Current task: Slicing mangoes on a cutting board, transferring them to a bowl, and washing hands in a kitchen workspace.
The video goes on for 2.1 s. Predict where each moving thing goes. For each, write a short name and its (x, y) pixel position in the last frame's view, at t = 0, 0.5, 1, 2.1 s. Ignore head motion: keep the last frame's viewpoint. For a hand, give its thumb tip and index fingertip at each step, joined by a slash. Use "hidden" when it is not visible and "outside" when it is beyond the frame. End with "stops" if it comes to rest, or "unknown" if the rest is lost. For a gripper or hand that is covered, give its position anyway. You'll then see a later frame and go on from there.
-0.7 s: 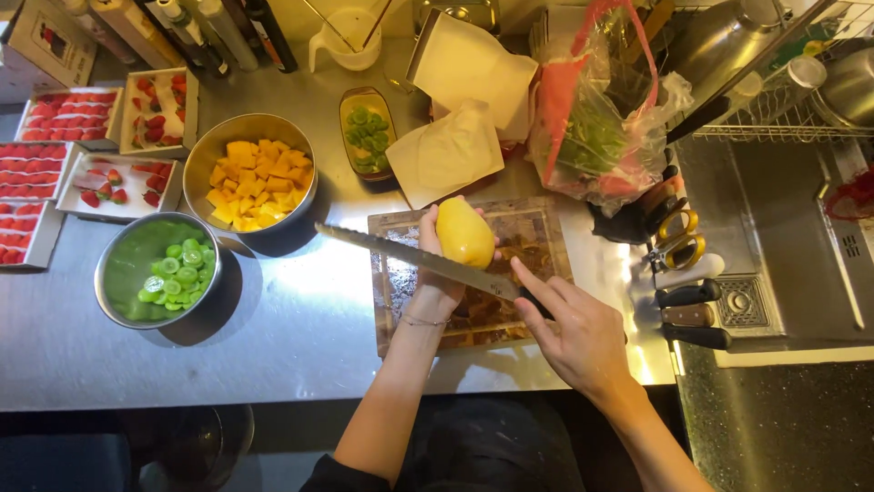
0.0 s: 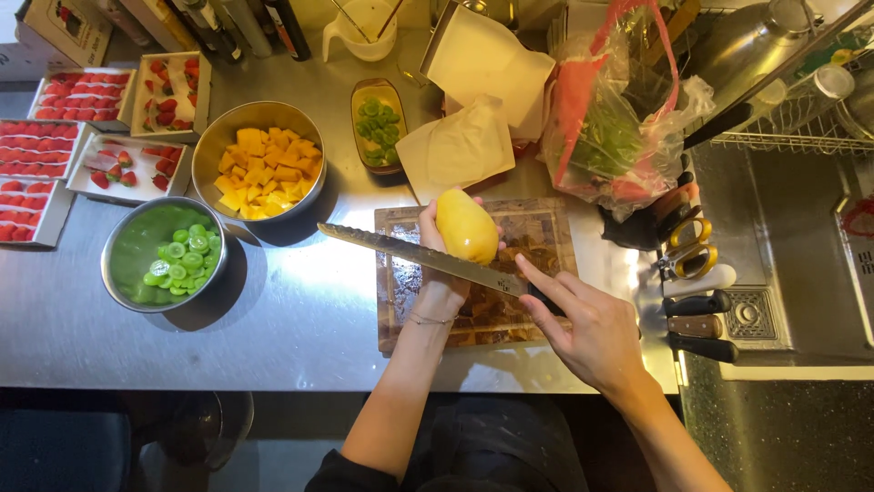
peeled yellow mango: (466, 227) (484, 229) (488, 230) (519, 237)
long serrated knife: (440, 261) (438, 253) (445, 244) (481, 234)
left hand: (434, 201)/(463, 188) (450, 209)/(476, 184) (452, 209)/(473, 185) (489, 203)/(523, 183)
right hand: (524, 301)/(519, 254) (523, 296)/(521, 244) (527, 292)/(533, 238) (552, 288)/(560, 235)

